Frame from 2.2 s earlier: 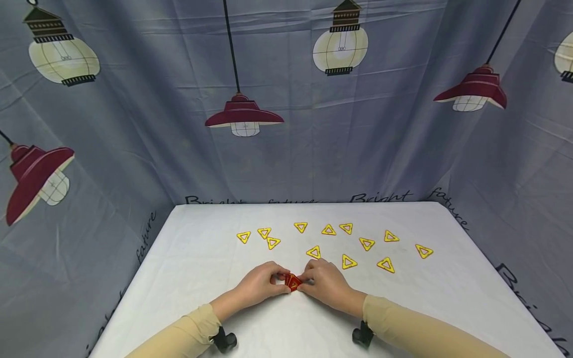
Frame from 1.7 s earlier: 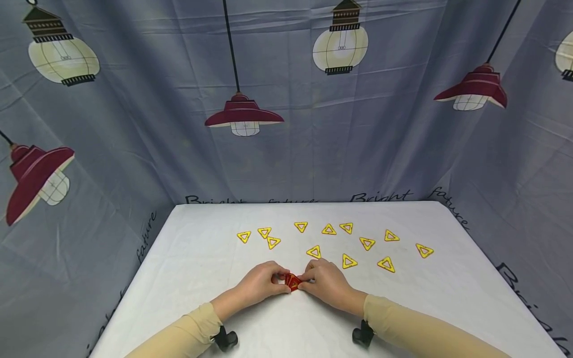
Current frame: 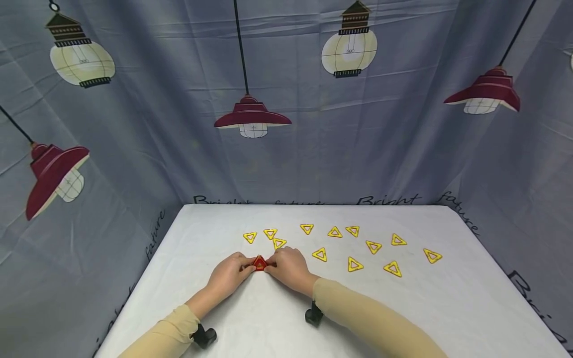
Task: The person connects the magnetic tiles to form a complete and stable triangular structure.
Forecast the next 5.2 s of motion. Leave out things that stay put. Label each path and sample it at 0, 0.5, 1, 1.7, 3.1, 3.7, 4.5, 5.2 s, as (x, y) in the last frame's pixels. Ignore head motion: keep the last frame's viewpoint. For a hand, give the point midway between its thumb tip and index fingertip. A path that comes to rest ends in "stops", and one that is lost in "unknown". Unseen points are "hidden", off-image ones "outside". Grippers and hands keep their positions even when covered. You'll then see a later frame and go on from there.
yellow and red triangular tile: (278, 243) (278, 243) (278, 243) hidden (285, 246) (292, 275) (291, 297) (292, 293)
left hand: (260, 266) (254, 259) (251, 254) (287, 254) (297, 261) (297, 291) stops
right hand: (270, 269) (265, 261) (277, 266) (322, 255) (327, 266) (327, 266) unknown

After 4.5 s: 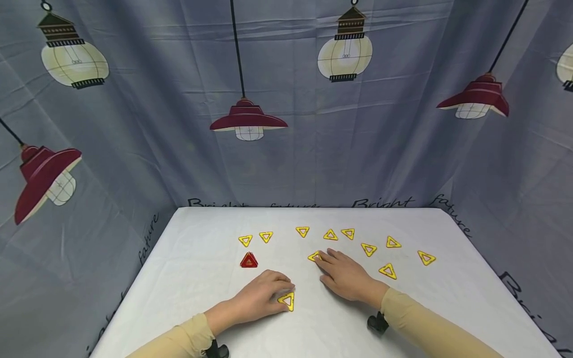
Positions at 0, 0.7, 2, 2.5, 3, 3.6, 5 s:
yellow and red triangular tile: (315, 257) (316, 257) (328, 294) (330, 294) (330, 293) stops

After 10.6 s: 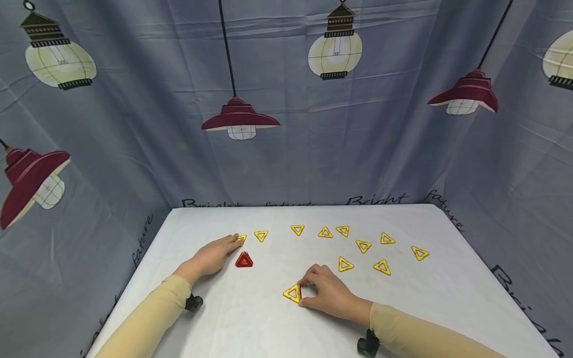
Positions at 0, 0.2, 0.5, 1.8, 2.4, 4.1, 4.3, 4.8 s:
yellow and red triangular tile: (241, 240) (234, 242) (222, 252) (269, 282) (275, 279) (274, 282) (277, 281) (280, 281)
left hand: (240, 247) (235, 250) (222, 261) (274, 293) (280, 284) (285, 286) stops

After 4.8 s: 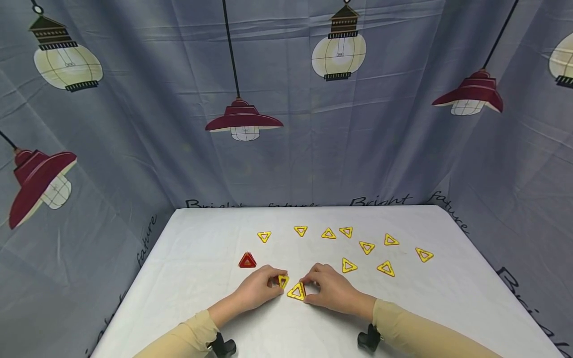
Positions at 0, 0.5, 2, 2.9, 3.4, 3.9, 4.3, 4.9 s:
yellow and red triangular tile: (283, 281) (289, 282) (294, 284) (294, 285) (304, 284) stops
left hand: (290, 284) (294, 283) (302, 291) (301, 288) (310, 286) (309, 285) (297, 256) (279, 243)

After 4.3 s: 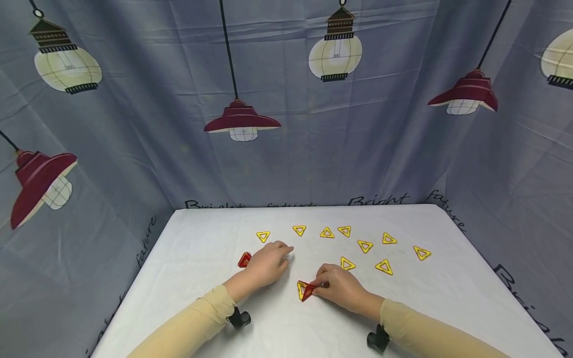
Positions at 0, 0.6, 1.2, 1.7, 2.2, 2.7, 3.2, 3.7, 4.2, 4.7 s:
yellow and red triangular tile: (263, 236) (265, 234) (280, 245) (287, 266) (276, 280) stops
left hand: (296, 256) (278, 242) (285, 255) (290, 278) (280, 292) stops

